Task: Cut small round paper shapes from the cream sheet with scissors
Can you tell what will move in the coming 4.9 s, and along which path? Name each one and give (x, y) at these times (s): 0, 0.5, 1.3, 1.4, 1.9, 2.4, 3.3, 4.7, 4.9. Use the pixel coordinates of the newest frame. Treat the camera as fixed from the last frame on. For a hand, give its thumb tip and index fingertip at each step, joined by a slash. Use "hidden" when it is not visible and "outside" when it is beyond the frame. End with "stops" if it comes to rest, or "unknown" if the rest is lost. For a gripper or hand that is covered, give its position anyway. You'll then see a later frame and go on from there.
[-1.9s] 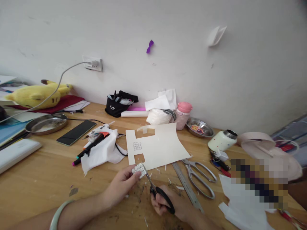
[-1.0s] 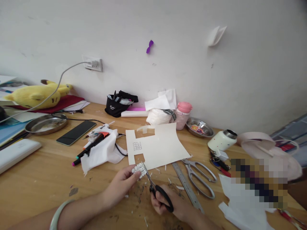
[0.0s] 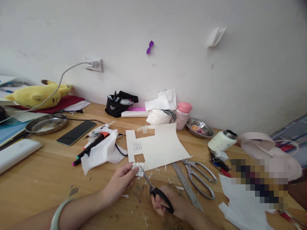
small paper cutout of drawn circles: (139, 169) (139, 169) (139, 171) (139, 171) (140, 172) (140, 176) (141, 178) (140, 174) (140, 173)
left hand: (141, 166)/(137, 177) (140, 165)/(137, 175) (144, 171)/(138, 182) (145, 172)/(139, 184) (146, 173)/(140, 185) (142, 179)/(133, 188) (143, 181)/(133, 189) (143, 173)/(135, 184) (142, 173)/(135, 184)
right hand: (154, 198)/(160, 206) (152, 201)/(161, 207) (154, 193)/(159, 204) (155, 192)/(158, 204) (153, 195)/(159, 203) (158, 195)/(160, 206) (157, 196)/(161, 207) (154, 195)/(162, 206) (154, 195)/(163, 207)

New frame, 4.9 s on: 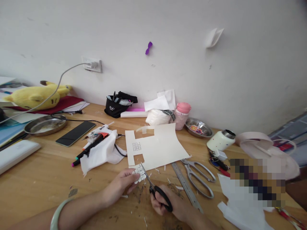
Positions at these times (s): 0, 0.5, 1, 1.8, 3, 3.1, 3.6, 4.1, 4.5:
small paper cutout of drawn circles: (139, 174) (138, 173) (137, 172) (140, 172) (142, 178) (142, 178) (143, 179) (140, 173) (142, 184)
left hand: (141, 174)/(134, 184) (140, 171)/(132, 184) (137, 169)/(130, 181) (144, 173)/(138, 185) (146, 181)/(139, 195) (146, 181)/(140, 195) (147, 180)/(145, 197) (144, 175)/(140, 191) (142, 189)/(135, 200)
right hand: (153, 195)/(162, 207) (153, 195)/(162, 205) (151, 196)/(161, 205) (153, 190)/(159, 203) (154, 193)/(157, 205) (154, 193)/(157, 205) (152, 193)/(157, 213) (154, 191)/(158, 206) (156, 196)/(157, 211)

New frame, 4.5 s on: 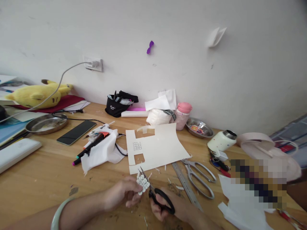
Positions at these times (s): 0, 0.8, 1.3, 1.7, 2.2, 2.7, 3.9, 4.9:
black-handled scissors: (154, 192) (154, 192) (154, 192) (154, 191) (155, 187) (164, 174) (155, 183) (181, 167)
small paper cutout of drawn circles: (142, 183) (142, 182) (143, 183) (142, 182) (139, 173) (148, 187) (144, 198) (144, 198)
cream paper sheet: (158, 147) (158, 147) (158, 147) (158, 147) (158, 147) (158, 147) (158, 147) (161, 152)
left hand: (143, 188)/(135, 200) (141, 186)/(134, 195) (142, 188)/(134, 197) (140, 188)/(132, 193) (140, 175)/(134, 184) (149, 189)/(141, 185) (131, 157)/(133, 147) (136, 165)/(139, 155)
right hand: (157, 196)/(157, 211) (157, 198)/(158, 209) (157, 195)/(159, 210) (157, 195)/(159, 206) (154, 190)/(159, 205) (153, 181)/(156, 184) (154, 195)/(155, 194) (169, 164)/(176, 169)

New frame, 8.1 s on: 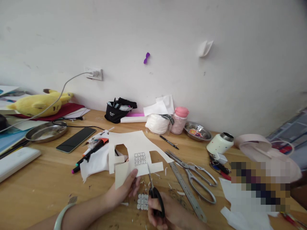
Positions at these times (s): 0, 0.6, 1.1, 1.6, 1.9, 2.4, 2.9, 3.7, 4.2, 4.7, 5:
black-handled scissors: (153, 190) (154, 186) (153, 185) (157, 184) (157, 184) (156, 184) (154, 192) (158, 183) (158, 181) (157, 187) (157, 189)
cream paper sheet: (138, 150) (139, 152) (139, 152) (144, 156) (144, 156) (145, 156) (146, 153) (145, 156) (145, 156) (146, 158) (148, 161)
left hand: (139, 168)/(137, 185) (141, 172)/(140, 191) (142, 171)/(139, 191) (144, 177)/(142, 200) (144, 177)/(141, 199) (137, 167)/(135, 187) (129, 154)/(130, 147) (130, 155)/(129, 146) (134, 164)/(131, 170) (136, 167)/(139, 174) (138, 169)/(141, 165)
right hand: (148, 198)/(152, 214) (154, 185)/(153, 206) (153, 185)/(152, 206) (159, 181)/(152, 203) (158, 183)/(152, 204) (158, 185)/(155, 204) (162, 192)/(160, 216) (163, 175)/(163, 207) (162, 175)/(161, 205) (160, 189)/(157, 210) (159, 192)/(157, 208)

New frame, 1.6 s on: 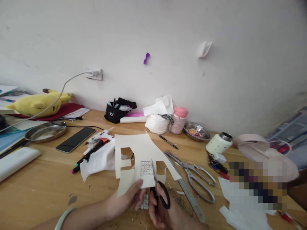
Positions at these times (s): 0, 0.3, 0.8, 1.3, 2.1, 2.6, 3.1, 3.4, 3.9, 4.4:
black-handled scissors: (157, 184) (156, 183) (156, 184) (154, 192) (157, 183) (157, 181) (156, 187) (157, 188) stops
cream paper sheet: (143, 157) (143, 157) (145, 156) (145, 153) (144, 156) (144, 156) (145, 158) (148, 161) stops
left hand: (144, 177)/(142, 200) (144, 177)/(141, 198) (136, 167)/(134, 187) (129, 154)/(129, 147) (130, 155)/(128, 147) (134, 164)/(130, 170) (135, 167)/(138, 174) (138, 169)/(141, 165) (138, 169)/(140, 161) (137, 169)/(140, 160)
right hand: (159, 181)/(151, 203) (157, 183)/(152, 203) (157, 185)/(155, 204) (162, 192)/(159, 215) (162, 174)/(162, 206) (161, 175)/(161, 204) (160, 189)/(157, 209) (159, 192)/(157, 208) (158, 194)/(157, 210) (153, 195)/(160, 207)

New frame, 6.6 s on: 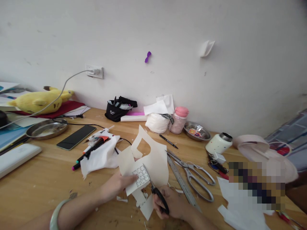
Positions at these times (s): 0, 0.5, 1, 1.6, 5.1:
black-handled scissors: (155, 190) (156, 184) (162, 186) (166, 189) hidden
cream paper sheet: (150, 163) (150, 159) (151, 163) (152, 167) (165, 166)
left hand: (141, 174)/(143, 161) (135, 160)/(125, 154) (136, 167)/(141, 159) (138, 172)/(144, 162) (134, 170)/(140, 149)
right hand: (150, 198)/(158, 204) (154, 189)/(159, 201) (168, 191)/(169, 204) (171, 194)/(173, 207) unknown

